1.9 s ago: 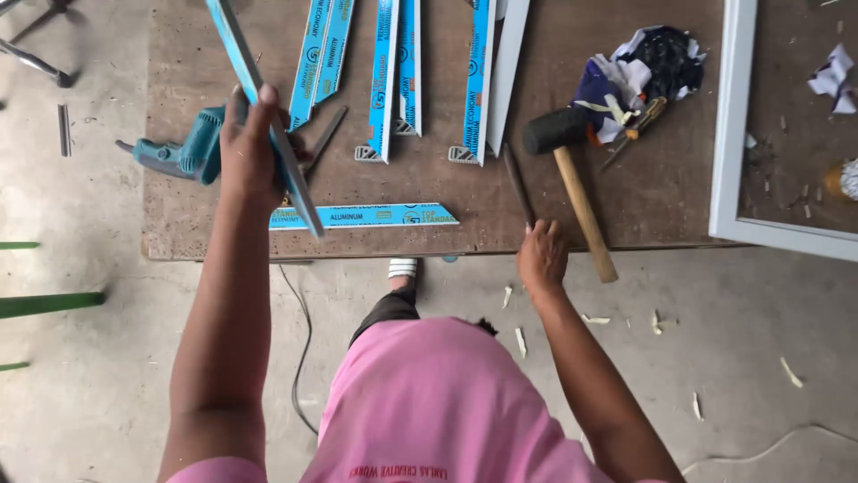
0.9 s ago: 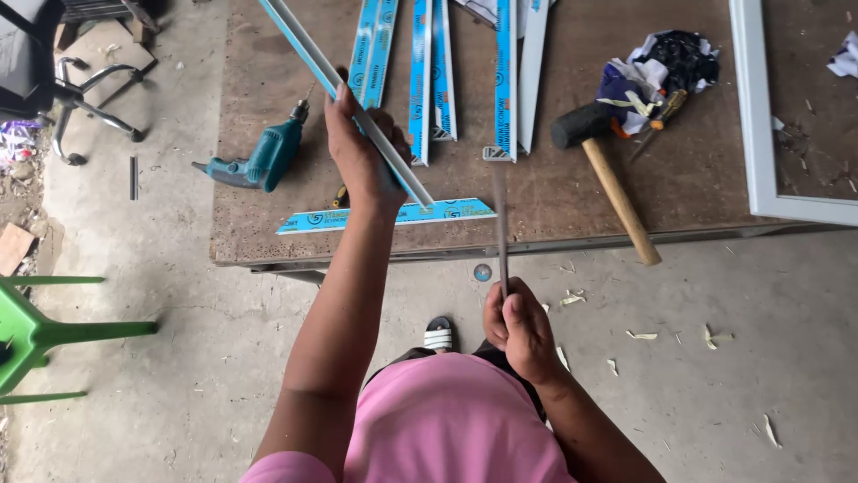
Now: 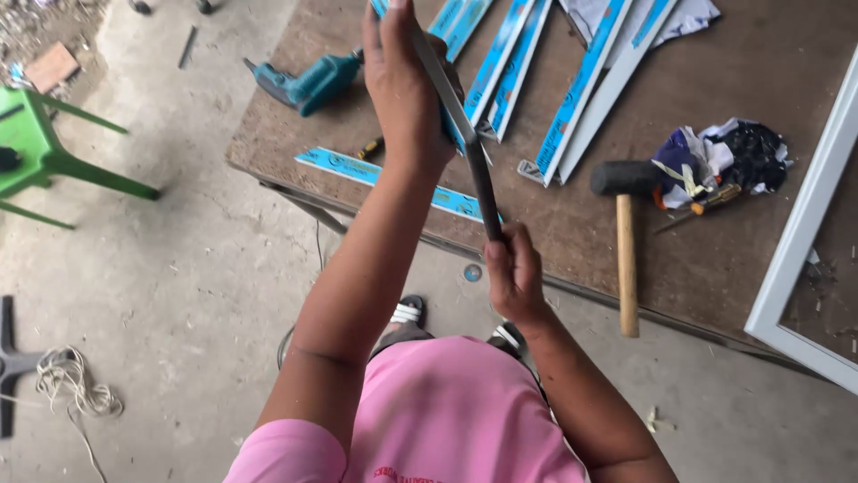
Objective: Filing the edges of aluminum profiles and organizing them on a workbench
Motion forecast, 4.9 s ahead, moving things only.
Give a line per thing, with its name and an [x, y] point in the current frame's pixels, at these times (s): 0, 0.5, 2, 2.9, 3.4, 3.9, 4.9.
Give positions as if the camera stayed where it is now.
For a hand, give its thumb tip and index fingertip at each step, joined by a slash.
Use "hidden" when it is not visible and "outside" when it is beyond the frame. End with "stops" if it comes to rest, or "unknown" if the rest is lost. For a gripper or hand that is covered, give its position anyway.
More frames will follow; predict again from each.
brown flat metal file: [483, 188] [517, 205] [500, 194] [512, 182] [506, 204] [491, 186] [503, 189]
short mitered aluminum profile with blue film: [422, 54] [445, 87] [414, 30] [436, 50] [390, 43] [400, 35] [437, 40]
left hand: [399, 4]/[403, 5] [419, 44]/[426, 72] [440, 31]/[403, 29] [478, 69]/[435, 67] [389, 32]/[394, 37] [414, 30]/[394, 29] [460, 46]/[461, 56]
right hand: [493, 248]/[494, 248] [548, 266]/[550, 261] [525, 254]/[541, 252] [521, 211]/[533, 216] [522, 265]/[506, 265] [516, 255]/[498, 236] [514, 257]/[524, 267]

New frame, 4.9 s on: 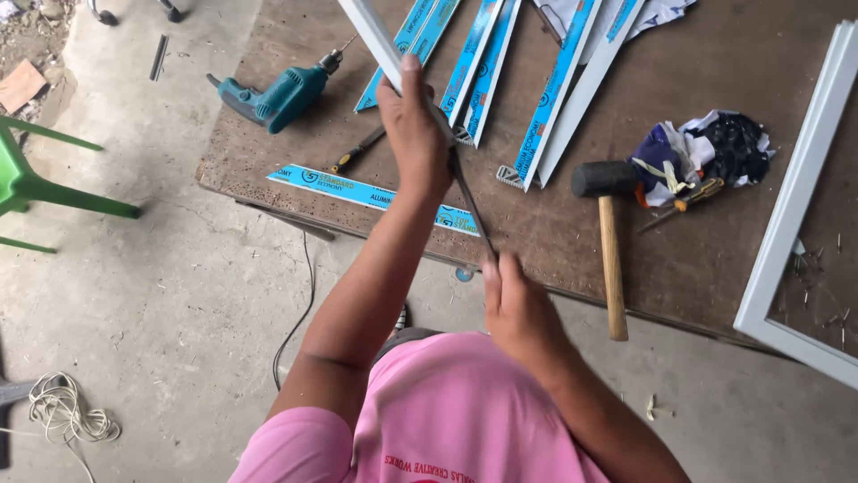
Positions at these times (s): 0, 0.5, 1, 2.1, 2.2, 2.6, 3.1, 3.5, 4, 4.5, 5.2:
brown flat metal file: [469, 201] [533, 228] [483, 215] [494, 209] [560, 190] [496, 216] [610, 232] [546, 235] [578, 193] [535, 246] [526, 238]
short mitered aluminum profile with blue film: [385, 54] [395, 64] [404, 67] [394, 67] [386, 72] [390, 71] [484, 91] [437, 182] [423, 86] [457, 57] [490, 24]
left hand: [408, 60]/[413, 68] [381, 31]/[404, 49] [386, 35]/[405, 54] [389, 46]/[409, 70] [379, 50]/[403, 69] [382, 50]/[403, 68] [420, 161]/[420, 136] [416, 149]/[422, 129] [425, 96]/[447, 107] [470, 53]/[478, 72] [515, 51]/[509, 70]
right hand: [485, 272]/[496, 281] [545, 289]/[531, 284] [513, 284]/[491, 276] [521, 283]/[515, 263] [559, 255]/[548, 247] [514, 281]/[506, 268] [576, 275]/[598, 278] [534, 268]/[553, 281] [551, 252]/[568, 259] [547, 319]/[539, 306] [534, 300]/[535, 295]

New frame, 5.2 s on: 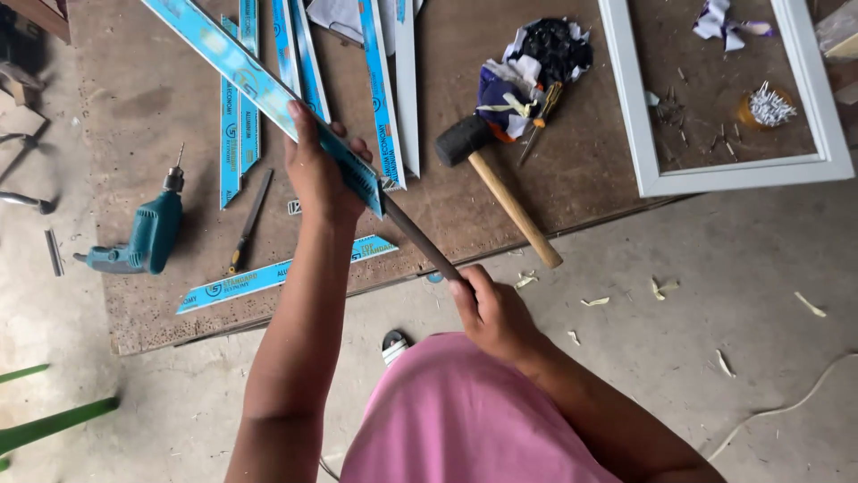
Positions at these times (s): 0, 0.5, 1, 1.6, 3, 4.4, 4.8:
brown flat metal file: [418, 239] [466, 225] [426, 223] [418, 221] [445, 239] [472, 250] [432, 255]
short mitered aluminum profile with blue film: [261, 91] [247, 85] [259, 50] [258, 51] [279, 92] [290, 178] [307, 232]
left hand: [294, 102]/[311, 114] [254, 106]/[313, 129] [278, 80]/[335, 112] [265, 69]/[327, 106] [288, 100]/[343, 137] [333, 241]/[314, 250] [290, 317]/[290, 298]
right hand: [455, 288]/[457, 282] [499, 282]/[480, 275] [465, 282]/[444, 258] [459, 276]/[438, 254] [474, 285]/[485, 291] [499, 298]/[494, 314] [455, 299]/[452, 318]

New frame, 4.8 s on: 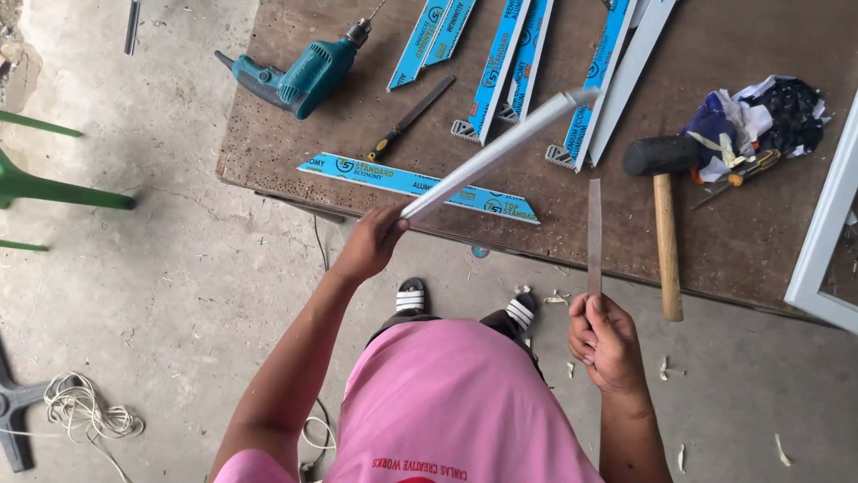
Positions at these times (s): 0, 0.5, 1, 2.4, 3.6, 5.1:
brown flat metal file: [594, 244] [584, 238] [626, 212] [723, 187] [709, 202] [709, 202]
short mitered aluminum profile with blue film: [489, 154] [436, 182] [428, 183] outside stops
short mitered aluminum profile with blue film: [420, 40] [420, 40] [420, 40] [420, 40] [420, 40] outside
long blue aluminum profile with corner brackets: [499, 64] [499, 64] [499, 64] outside [378, 143] [381, 136]
file with yellow and black handle: [413, 117] [413, 117] [413, 117] [413, 117] [413, 117] [546, 102]
left hand: [406, 222]/[412, 204] [378, 223]/[370, 196] [389, 205]/[395, 160] [515, 70]/[492, 50] [396, 158]/[384, 131] outside/[420, 22]
right hand: [595, 297]/[575, 311] [569, 280]/[551, 293] [601, 246]/[588, 257] [649, 215]/[684, 205] [494, 194]/[504, 175] [531, 132]/[535, 138]

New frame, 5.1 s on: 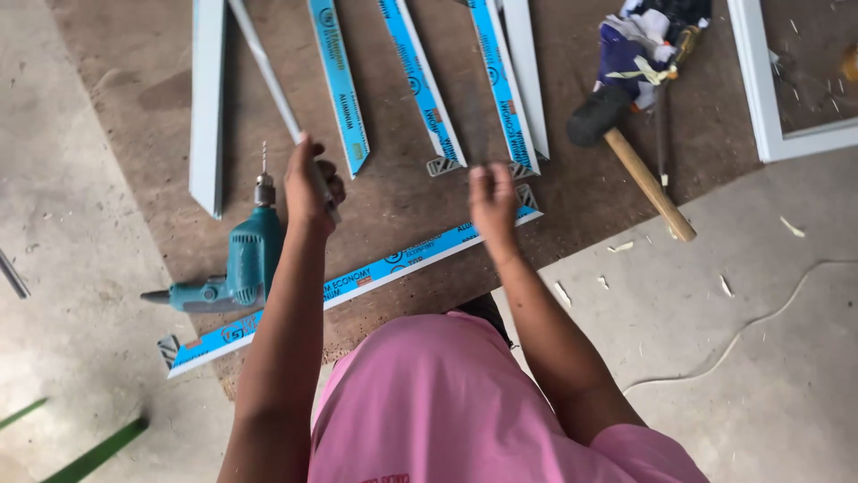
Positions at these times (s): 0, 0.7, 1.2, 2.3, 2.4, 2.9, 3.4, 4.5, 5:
brown flat metal file: [662, 134] [664, 121] [454, 220] [455, 212] [472, 214] [366, 225] [390, 233] [362, 87] [391, 182]
short mitered aluminum profile with blue film: [279, 97] [264, 113] [256, 79] [108, 60] [84, 74] [146, 80] [194, 70] [263, 37] [217, 35]
file with yellow and black handle: [480, 148] [559, 178] stops
left hand: [307, 134]/[320, 152] [313, 179]/[315, 199] [301, 80]/[309, 101] [162, 63]/[188, 92] [90, 67]/[156, 97] [132, 78]/[206, 104] [174, 52]/[227, 108] [281, 58]/[294, 69] [225, 58]/[248, 57]
right hand: [477, 170]/[481, 168] [657, 153]/[667, 150] [500, 270]/[493, 262] [492, 266]/[483, 261] [508, 267]/[501, 270] [444, 294]/[424, 250] [457, 304]/[437, 259] [413, 176]/[403, 134] [460, 252]/[443, 218]

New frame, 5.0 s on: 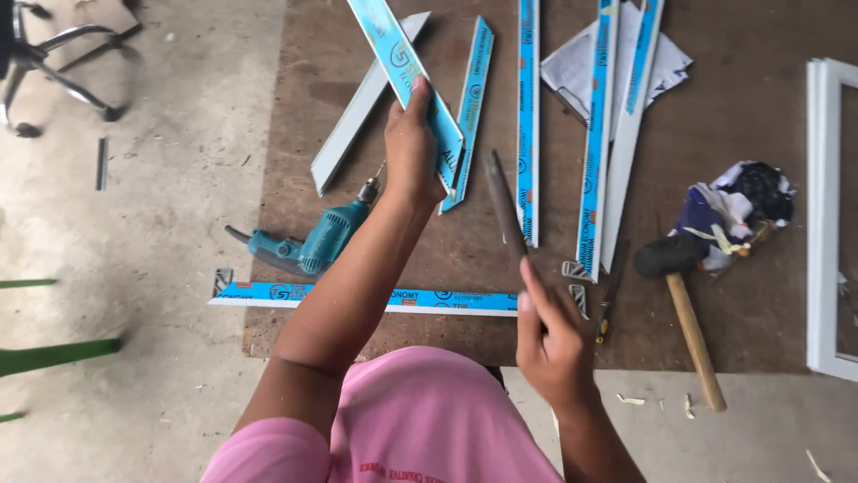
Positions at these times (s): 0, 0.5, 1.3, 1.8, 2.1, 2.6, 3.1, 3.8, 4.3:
brown flat metal file: [507, 215] [486, 236] [477, 254] [479, 251] [473, 246] [562, 250] [556, 239] [502, 273] [500, 261]
short mitered aluminum profile with blue film: [402, 67] [411, 72] [401, 100] [415, 101] [410, 75] outside [476, 171] [408, 110] [362, 93]
left hand: [418, 82]/[429, 89] [424, 81]/[428, 95] [392, 65]/[417, 55] [419, 69]/[441, 54] [424, 61]/[431, 57] [435, 152]/[428, 110] [458, 140]/[432, 76] [428, 82]/[413, 94] [379, 72]/[369, 92]
right hand: [526, 299]/[527, 263] [506, 302]/[503, 270] [508, 325]/[496, 289] [514, 326]/[504, 290] [503, 322]/[494, 292] [551, 332]/[545, 322] [529, 292]/[526, 289] [522, 339]/[525, 323] [526, 315]/[532, 300]

